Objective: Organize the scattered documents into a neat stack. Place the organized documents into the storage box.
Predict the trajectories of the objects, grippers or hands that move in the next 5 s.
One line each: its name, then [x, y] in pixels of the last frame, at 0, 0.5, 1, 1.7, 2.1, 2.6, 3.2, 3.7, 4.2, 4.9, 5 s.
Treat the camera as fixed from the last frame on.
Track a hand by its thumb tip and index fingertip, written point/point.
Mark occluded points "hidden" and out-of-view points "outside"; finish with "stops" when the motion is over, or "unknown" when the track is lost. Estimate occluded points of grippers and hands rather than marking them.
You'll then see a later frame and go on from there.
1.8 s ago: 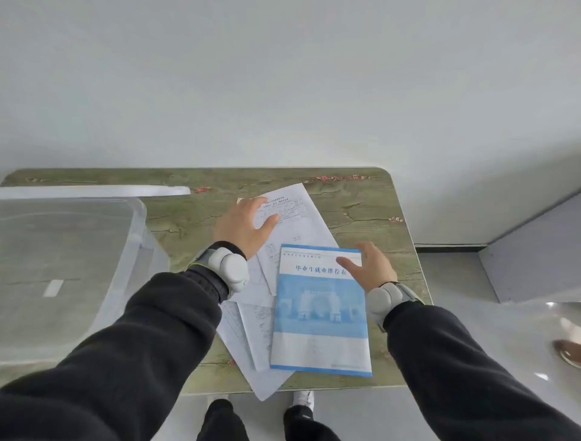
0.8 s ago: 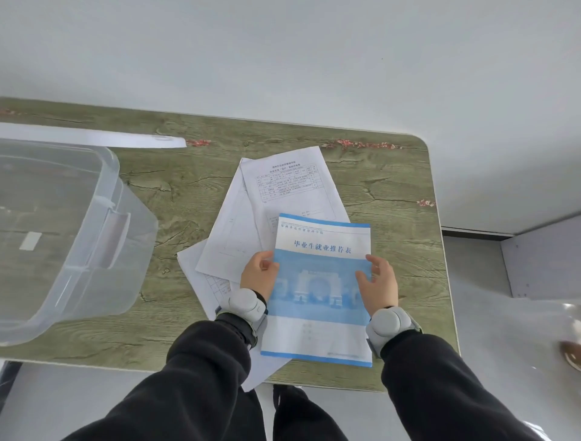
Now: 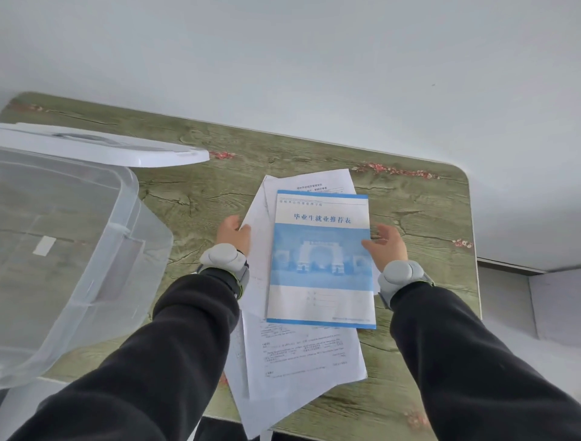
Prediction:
stack of papers with blue and white booklet: [316, 271] [306, 274] [297, 313] [282, 316] [276, 314] [280, 314] [310, 226] [309, 254] [313, 251] [331, 243] [324, 254]
left hand: [247, 226]/[238, 217] [273, 238]/[271, 233] [256, 285]/[255, 278] [246, 284]/[227, 269] [223, 294]/[220, 293] [243, 288]/[231, 280] [252, 223]/[257, 197] [261, 222]/[248, 198] [263, 211]/[249, 191] [308, 92]/[309, 54] [333, 154]/[329, 124]
right hand: [364, 240]/[378, 226] [348, 251]/[358, 238] [347, 280]/[356, 265] [327, 288]/[338, 272] [327, 289]/[340, 273] [318, 290]/[332, 280] [369, 236]/[371, 210] [365, 254]/[376, 234] [366, 252]/[377, 225] [395, 218]/[388, 190] [392, 213]/[383, 187]

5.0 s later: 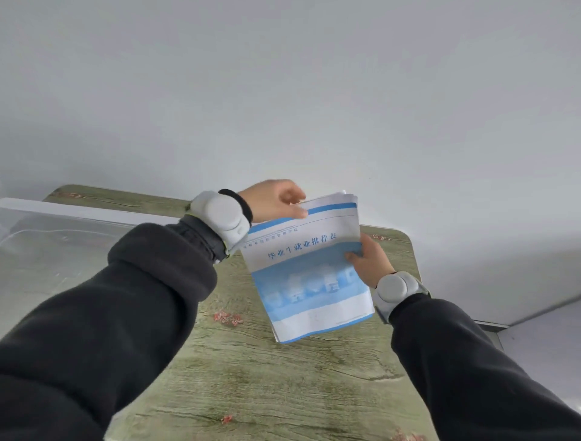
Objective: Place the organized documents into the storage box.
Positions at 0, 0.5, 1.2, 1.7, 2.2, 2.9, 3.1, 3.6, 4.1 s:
stack of papers with blue and white booklet: [307, 271] [300, 271] [273, 213] [205, 209] [157, 223] [152, 283] [151, 289] [148, 317] [149, 328]
left hand: [308, 212]/[305, 198] [283, 223]/[282, 213] [199, 199]/[195, 193] [77, 199]/[86, 197] outside outside outside outside/[10, 259] [6, 204]/[3, 214]
right hand: [349, 252]/[342, 237] [342, 251]/[335, 236] [336, 226]/[334, 213] [250, 209]/[249, 200] [141, 230]/[155, 221] [103, 289]/[111, 278] [101, 287]/[110, 281] [98, 288]/[129, 292] [102, 239]/[129, 244]

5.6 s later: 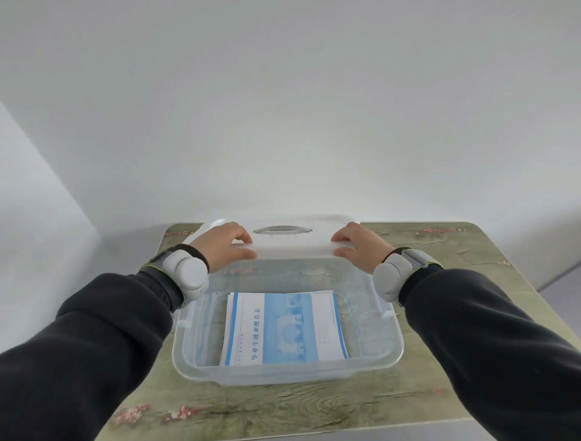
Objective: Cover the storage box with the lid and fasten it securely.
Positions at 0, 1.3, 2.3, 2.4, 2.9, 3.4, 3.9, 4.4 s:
white box lid with gray handle: [283, 235] [288, 306] [291, 303] stops
left hand: [256, 251]/[251, 241] [258, 369]/[252, 349] [220, 289]/[220, 283] [208, 288]/[201, 280] [199, 299]/[177, 296] [200, 298]/[182, 292] [200, 298]/[185, 292] [196, 298]/[188, 286]
right hand: [333, 249]/[333, 239] [348, 363]/[346, 340] [369, 292]/[371, 284] [379, 292]/[388, 283] [385, 298]/[391, 314] [382, 298]/[388, 301] stops

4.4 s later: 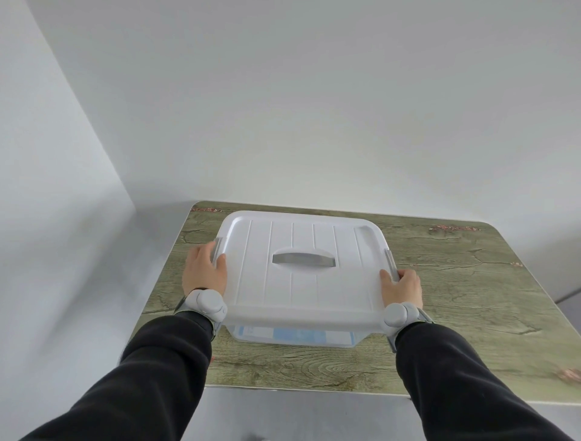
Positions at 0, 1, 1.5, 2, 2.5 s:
stack of papers with blue and white booklet: [295, 336] [293, 311] [288, 251] [288, 230] [287, 228]
clear plastic storage box: [298, 330] [295, 306] [289, 245] [289, 226] [288, 224]
white box lid with gray handle: [303, 267] [299, 248] [293, 203] [293, 187] [292, 182]
left hand: [222, 255]/[215, 246] [258, 255]/[256, 246] [258, 205]/[257, 202] [262, 187]/[260, 186] [262, 177]/[264, 179]
right hand: [384, 272]/[394, 274] [340, 264]/[342, 254] [324, 215]/[327, 210] [322, 196]/[326, 193] [321, 186]/[329, 187]

